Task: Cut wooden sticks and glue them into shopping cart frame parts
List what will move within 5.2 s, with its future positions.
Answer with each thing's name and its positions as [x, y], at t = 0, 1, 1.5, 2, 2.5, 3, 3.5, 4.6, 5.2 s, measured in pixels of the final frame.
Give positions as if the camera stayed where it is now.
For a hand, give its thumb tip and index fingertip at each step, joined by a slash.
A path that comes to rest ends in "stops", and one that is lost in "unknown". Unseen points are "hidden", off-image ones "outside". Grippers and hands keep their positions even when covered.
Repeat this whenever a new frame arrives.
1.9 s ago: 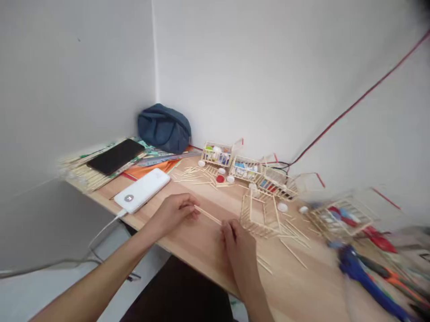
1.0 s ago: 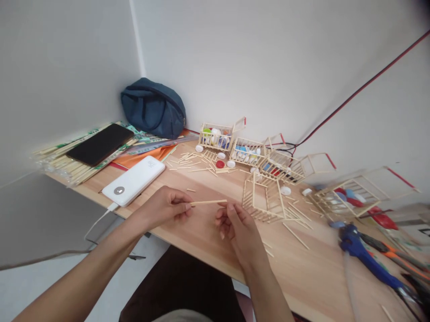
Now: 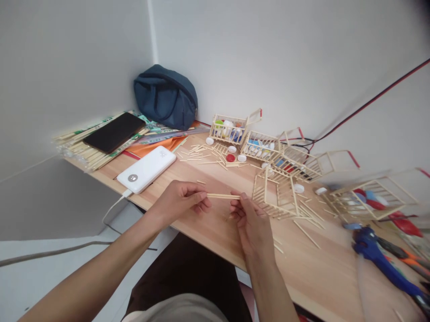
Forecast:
pair of wooden sticks: [223, 196] [223, 205] [231, 205] [239, 213] [276, 210] [292, 207] [286, 204] [280, 224] [261, 233]
left hand: [211, 195]/[210, 199] [212, 198]/[211, 200] [234, 192]/[234, 201] [249, 201]/[242, 207] [277, 204]/[269, 212] [280, 199]/[273, 202] [274, 197]/[268, 199] [266, 214]/[256, 214] [250, 220]/[239, 222]
right hand: [242, 194]/[235, 194] [236, 212]/[231, 224] [241, 219]/[233, 224] [240, 236]/[236, 231] [294, 226]/[287, 233] [313, 213]/[313, 225] [309, 211]/[311, 222] [303, 234]/[304, 245] [287, 244]/[272, 234]

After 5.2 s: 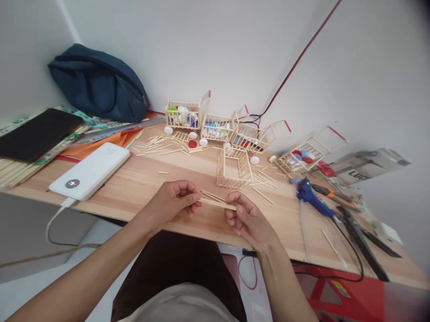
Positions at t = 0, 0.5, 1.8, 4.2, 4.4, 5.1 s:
pair of wooden sticks: [217, 204] [216, 207] [212, 203] [214, 215] [207, 225] [190, 224]
black hand cutter: [358, 233] [358, 233] [358, 233] [340, 235] [319, 234] [221, 227]
left hand: [205, 195]/[198, 200] [206, 194]/[201, 198] [216, 190]/[214, 195] [228, 206]/[222, 219] [227, 214]/[217, 231] [212, 212]/[211, 223]
right hand: [237, 206]/[229, 203] [231, 216]/[233, 224] [217, 226]/[214, 228] [339, 225]/[311, 230] unknown

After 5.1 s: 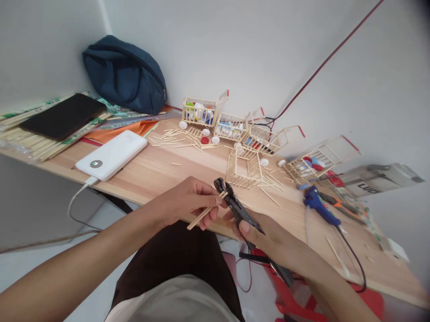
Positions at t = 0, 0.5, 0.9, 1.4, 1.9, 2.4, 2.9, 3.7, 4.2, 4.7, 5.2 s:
pair of wooden sticks: [206, 211] [204, 213] [205, 215] [203, 212] [200, 187] [200, 181] [196, 190] [199, 191] [206, 200] [213, 202] [212, 200]
black hand cutter: [241, 214] [235, 212] [237, 215] [236, 212] [223, 190] [225, 184] [226, 191] [222, 201] [249, 188] [244, 190] [241, 190]
left hand: [229, 202]/[225, 213] [229, 202]/[216, 217] [230, 204]/[217, 218] [228, 202]/[217, 215] [218, 184]/[210, 196] [216, 179]/[212, 191] [221, 182]/[219, 189] [218, 185]/[221, 190] [230, 195]/[229, 200] [236, 199]/[235, 206] [237, 196]/[231, 204]
right hand: [239, 223]/[234, 234] [231, 224]/[227, 228] [231, 224]/[232, 237] [229, 219]/[233, 236] [220, 205]/[227, 206] [217, 201]/[223, 203] [223, 200]/[229, 214] [229, 197]/[230, 222] [235, 186]/[233, 197] [234, 185]/[235, 194] [234, 184]/[236, 195]

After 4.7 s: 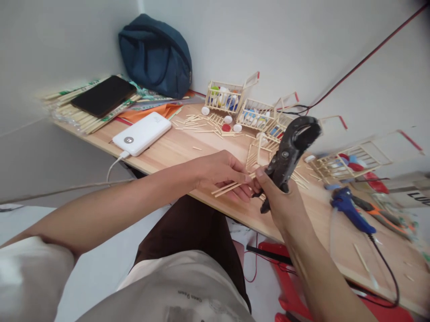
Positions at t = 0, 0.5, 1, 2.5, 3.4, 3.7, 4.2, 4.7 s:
pair of wooden sticks: [232, 185] [232, 184] [229, 178] [226, 175] [230, 178] [229, 178] [219, 159] [193, 149]
black hand cutter: [286, 159] [289, 159] [284, 166] [255, 185] [260, 185] [259, 184] [242, 168] [215, 154]
left hand: [259, 184]/[256, 191] [259, 181]/[253, 188] [250, 176]/[246, 185] [251, 171]/[243, 178] [252, 172]/[247, 185] [251, 173]/[246, 185] [231, 160]/[229, 172] [208, 148]/[204, 159]
right hand: [257, 171]/[257, 181] [257, 169]/[258, 181] [266, 171]/[260, 185] [256, 186]/[245, 200] [257, 195]/[251, 200] [255, 195]/[255, 207] [237, 178]/[244, 194] [211, 163]/[220, 180]

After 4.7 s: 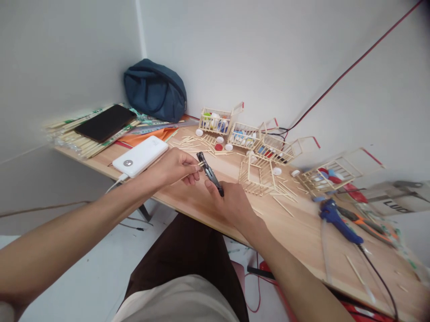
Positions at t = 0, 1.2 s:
pair of wooden sticks: [190, 171] [182, 178]

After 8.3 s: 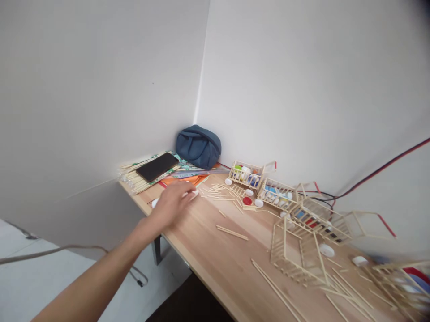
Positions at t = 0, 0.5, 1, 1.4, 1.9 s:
left hand: [193, 194]/[196, 195] [145, 181]/[143, 175] [160, 174]/[153, 157] [175, 172]/[182, 171] [194, 162]/[192, 157]

